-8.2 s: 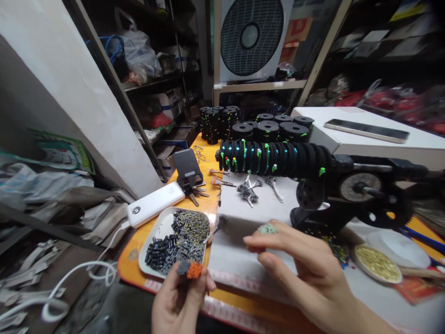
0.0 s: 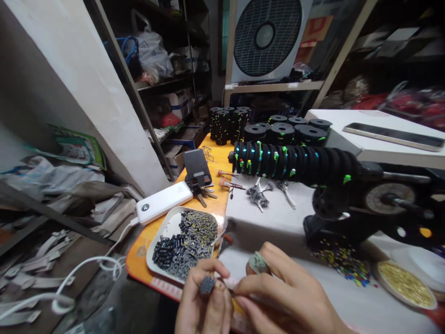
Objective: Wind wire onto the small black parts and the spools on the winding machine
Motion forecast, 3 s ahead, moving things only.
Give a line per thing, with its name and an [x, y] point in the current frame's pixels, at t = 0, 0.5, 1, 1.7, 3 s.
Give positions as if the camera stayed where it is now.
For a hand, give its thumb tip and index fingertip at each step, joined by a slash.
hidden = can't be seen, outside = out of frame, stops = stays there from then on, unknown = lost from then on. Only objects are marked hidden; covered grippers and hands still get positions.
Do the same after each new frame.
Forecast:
right hand: [246, 293]/[238, 297] [256, 287]/[248, 301] [252, 292]/[236, 294] [251, 283]/[237, 288] [257, 298]/[270, 317]

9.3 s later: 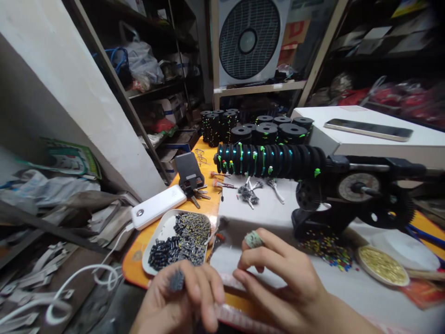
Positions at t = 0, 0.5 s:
bunch of dark gray rubber beads on wires: [177, 281] [212, 241]
bunch of pale green rubber beads on wires: [253, 239] [260, 232]
left hand: [191, 290]/[192, 300] [214, 243]/[214, 247]
right hand: [245, 269]/[241, 276] [251, 255]/[245, 259]

